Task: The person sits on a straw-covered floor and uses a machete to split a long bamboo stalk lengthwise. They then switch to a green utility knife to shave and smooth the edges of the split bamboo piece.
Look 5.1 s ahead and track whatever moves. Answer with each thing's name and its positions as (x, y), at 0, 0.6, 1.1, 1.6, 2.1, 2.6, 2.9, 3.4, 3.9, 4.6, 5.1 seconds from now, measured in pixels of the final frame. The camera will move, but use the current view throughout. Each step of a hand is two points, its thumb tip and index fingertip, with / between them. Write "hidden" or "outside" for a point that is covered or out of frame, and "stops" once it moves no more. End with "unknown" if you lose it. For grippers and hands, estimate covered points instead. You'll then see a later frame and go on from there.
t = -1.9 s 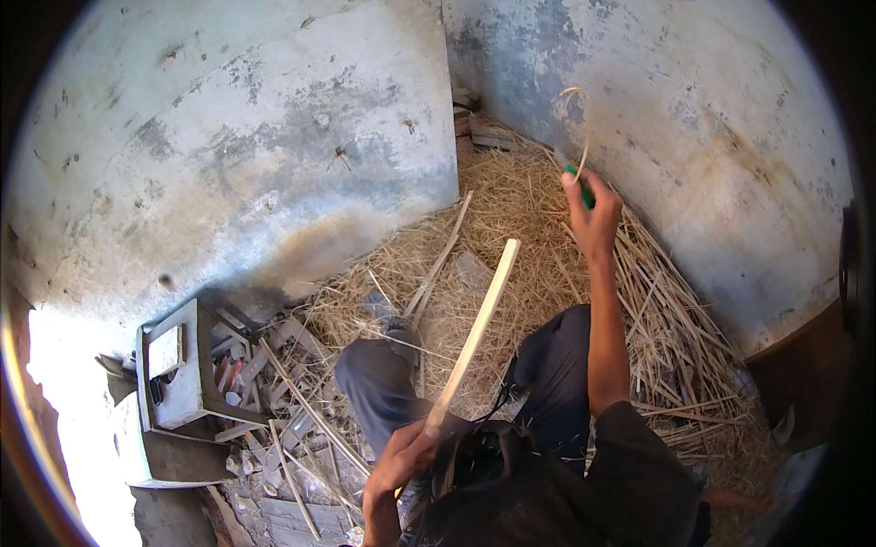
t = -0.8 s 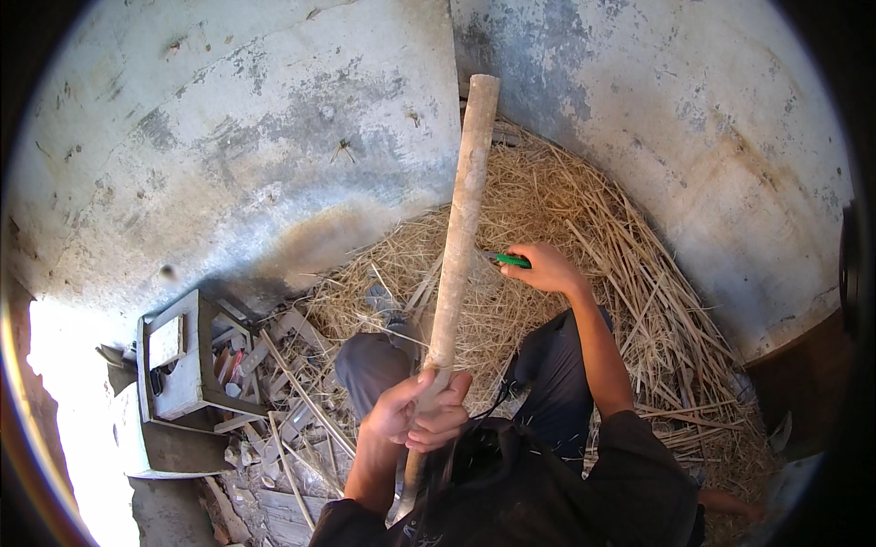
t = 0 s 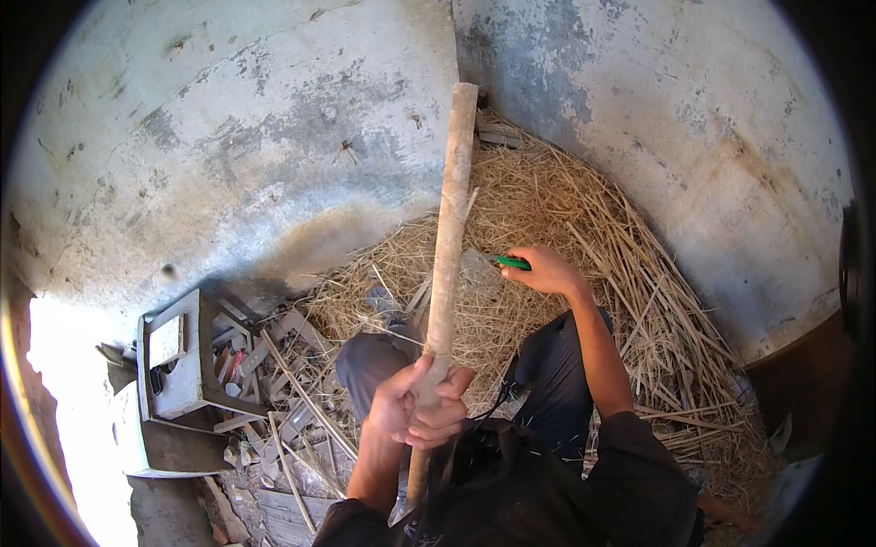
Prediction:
split bamboo strip: (445, 280) (441, 287) (461, 283) (460, 289) (462, 290) (475, 310) (446, 303) (451, 300) (455, 304) (459, 327) (447, 326)
green utility knife: (509, 261) (508, 262) (536, 245) (478, 343) (477, 346) (536, 258) (511, 302) (468, 349) (475, 343) (518, 262) (490, 303)
left hand: (418, 351)/(434, 393) (415, 337)/(434, 381) (447, 358)/(453, 368) (450, 364)/(459, 357) (442, 367)/(457, 387) (449, 386)/(455, 409) (434, 373)/(445, 395) (436, 371)/(454, 371) (438, 375)/(453, 388) (438, 404)/(446, 415) (432, 391)/(438, 398)
right hand: (502, 273)/(510, 270) (502, 271)/(509, 267) (538, 251)/(522, 246) (471, 357)/(478, 327) (468, 360)/(476, 332) (519, 278)/(527, 260) (502, 310)/(507, 289) (461, 362)/(469, 337) (469, 357)/(480, 330) (514, 261)/(524, 244) (483, 314)/(490, 292)

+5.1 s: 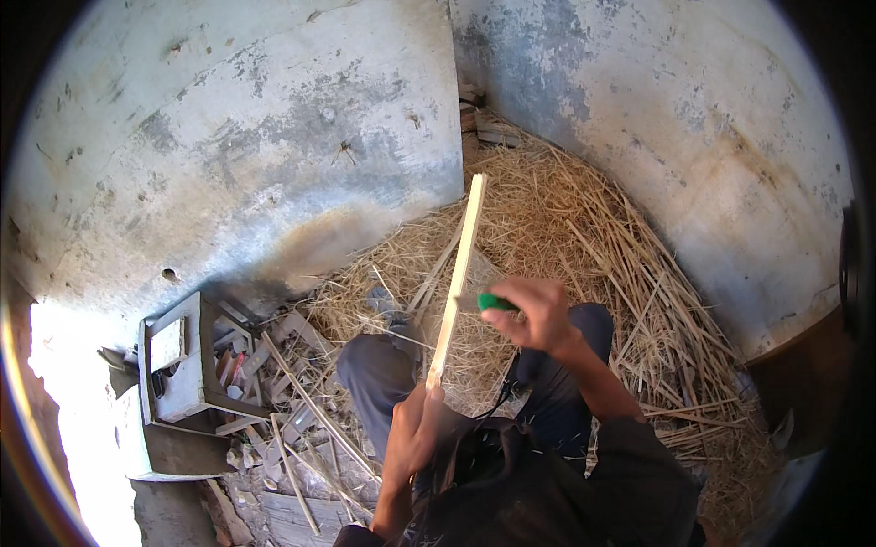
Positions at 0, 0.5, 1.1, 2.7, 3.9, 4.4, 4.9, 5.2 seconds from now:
split bamboo strip: (448, 325) (458, 310) (455, 315) (452, 311) (456, 331) (465, 339) (445, 358) (449, 325)
green utility knife: (490, 302) (473, 345) (480, 332) (467, 347) (524, 263) (532, 249) (557, 224) (481, 327)
left hand: (433, 391)/(439, 398) (441, 380)/(454, 383) (437, 391)/(449, 400) (446, 375)/(439, 379) (445, 399)/(439, 402) (447, 410)/(442, 410) (433, 418)/(427, 418) (444, 389)/(435, 392)
right hand: (483, 313)/(490, 291) (466, 358)/(476, 333) (472, 343)/(484, 320) (460, 359)/(468, 337) (511, 272)/(520, 258) (523, 255)/(533, 241) (551, 232)/(550, 226) (473, 337)/(483, 317)

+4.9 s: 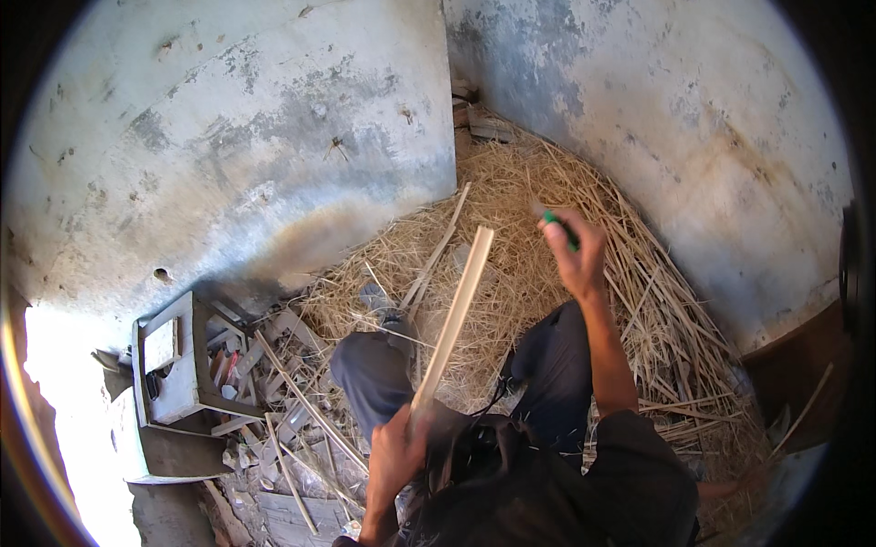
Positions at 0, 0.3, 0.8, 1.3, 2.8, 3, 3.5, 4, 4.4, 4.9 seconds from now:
split bamboo strip: (441, 356) (444, 323) (452, 315) (463, 349) (441, 328) (438, 333) (433, 341) (433, 348) (432, 369) (449, 342)
green utility knife: (553, 220) (477, 324) (474, 331) (570, 213) (477, 324) (481, 311) (483, 291) (488, 286) (583, 194) (497, 278)
left hand: (429, 416)/(423, 417) (440, 387)/(431, 391) (445, 384)/(435, 389) (442, 415)/(439, 410) (431, 399)/(433, 385) (427, 404)/(429, 391) (425, 404)/(424, 424) (424, 414)/(423, 414) (414, 434)/(410, 442) (427, 393)/(433, 418)
right hand: (547, 228)/(546, 222) (469, 335)/(479, 314) (466, 343)/(477, 319) (550, 221)/(552, 215) (469, 335)/(481, 313) (472, 325)/(484, 302) (475, 305)/(487, 284) (479, 300)/(492, 275) (580, 197)/(571, 205) (470, 289)/(458, 278)

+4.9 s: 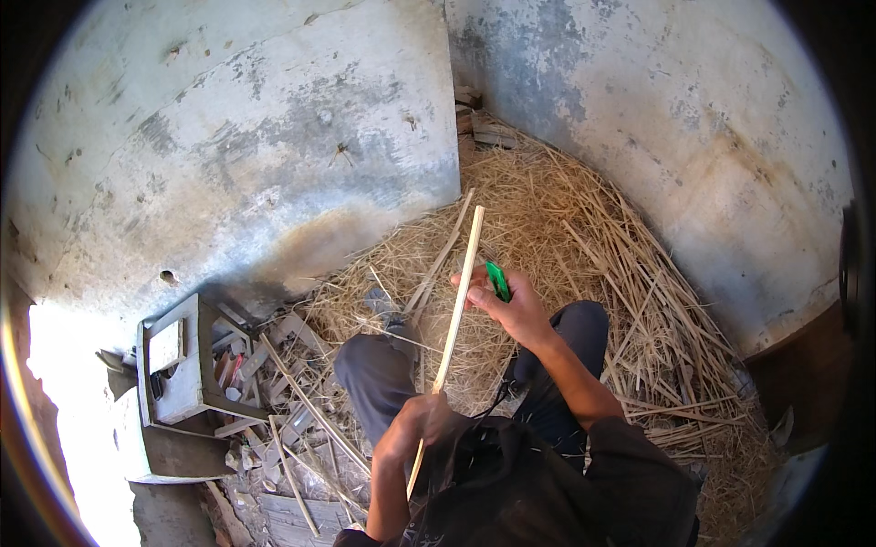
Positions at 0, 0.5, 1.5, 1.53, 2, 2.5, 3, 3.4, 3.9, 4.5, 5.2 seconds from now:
split bamboo strip: (450, 342) (455, 333) (440, 318) (440, 315) (445, 303) (441, 312) (445, 317) (450, 309) (444, 312) (438, 325) (454, 348)
green utility knife: (497, 279) (504, 271) (475, 324) (473, 331) (463, 348) (481, 304) (477, 323) (467, 344) (469, 332) (470, 315) (528, 190)
left hand: (429, 392)/(435, 418) (447, 375)/(461, 375) (431, 378)/(437, 373) (432, 376)/(438, 372) (430, 371)/(445, 367) (426, 375)/(438, 382) (428, 379)/(441, 387) (426, 371)/(452, 385) (420, 377)/(445, 390) (415, 387)/(440, 404) (425, 415)/(440, 436)
right hand: (470, 290)/(459, 280) (470, 288)/(472, 288) (468, 338)/(474, 319) (464, 347)/(472, 324) (458, 363)/(464, 339) (473, 317)/(479, 296) (472, 337)/(477, 314) (460, 358)/(466, 333) (462, 345)/(470, 323) (464, 328)/(472, 304) (518, 196)/(522, 193)

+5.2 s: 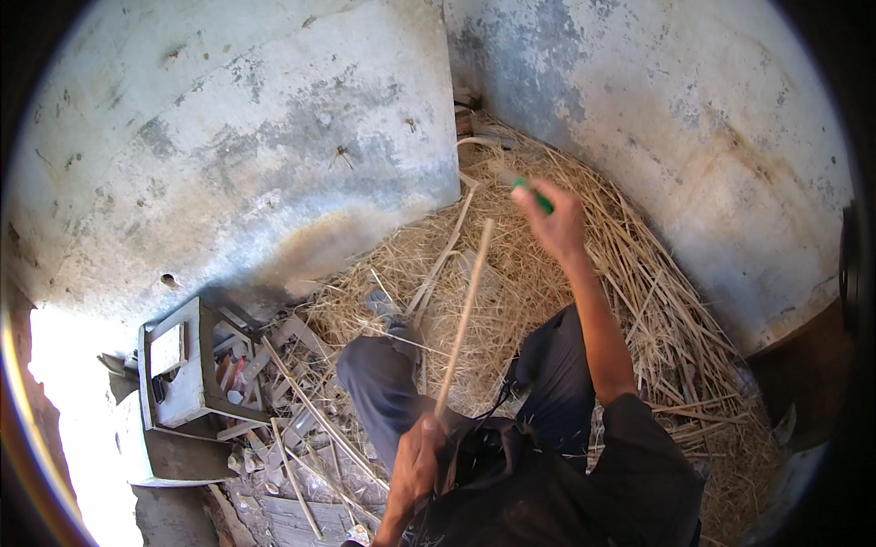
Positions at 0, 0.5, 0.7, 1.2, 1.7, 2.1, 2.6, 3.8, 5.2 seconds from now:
split bamboo strip: (456, 350) (432, 328) (448, 313) (447, 305) (449, 313) (447, 329) (444, 346) (455, 306) (456, 300)
green utility knife: (528, 191) (486, 296) (467, 339) (463, 345) (479, 317) (496, 277) (512, 234) (470, 345) (472, 345)
left hand: (426, 418)/(442, 438) (419, 384)/(426, 391) (432, 372)/(435, 376) (434, 371)/(437, 372) (433, 378)/(438, 385) (429, 396)/(434, 395) (426, 404)/(434, 417) (443, 372)/(442, 368) (438, 378)/(445, 380)
right hand: (518, 198)/(522, 194) (476, 309)/(482, 289) (458, 353)/(467, 331) (454, 361)/(466, 337) (466, 333)/(479, 309) (481, 292)/(491, 274) (502, 242)/(506, 229) (461, 363)/(473, 336) (462, 359)/(476, 331)

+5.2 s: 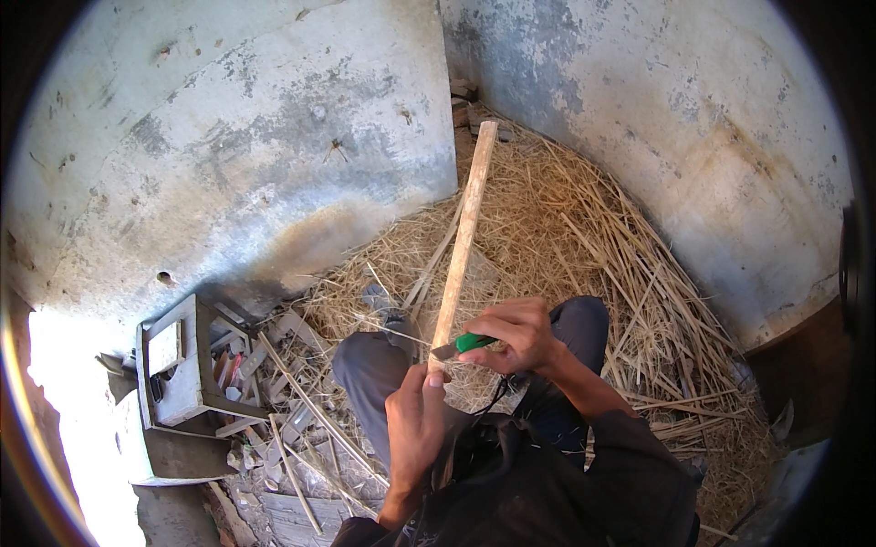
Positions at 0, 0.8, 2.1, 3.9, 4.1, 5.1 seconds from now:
split bamboo strip: (452, 295) (443, 321) (446, 316) (442, 340) (458, 358) (464, 319)
green utility knife: (468, 342) (505, 289) (475, 340) (498, 248) (543, 179) (528, 240)
left hand: (434, 375)/(441, 377) (421, 383)/(444, 394) (429, 386)/(440, 390) (422, 409)/(432, 415) (426, 426)/(435, 435) (446, 375)/(464, 380)
right hand: (458, 356)/(473, 327) (492, 302)/(498, 291) (466, 351)/(479, 329) (485, 258)/(495, 245) (535, 181)/(538, 193) (492, 252)/(484, 253)

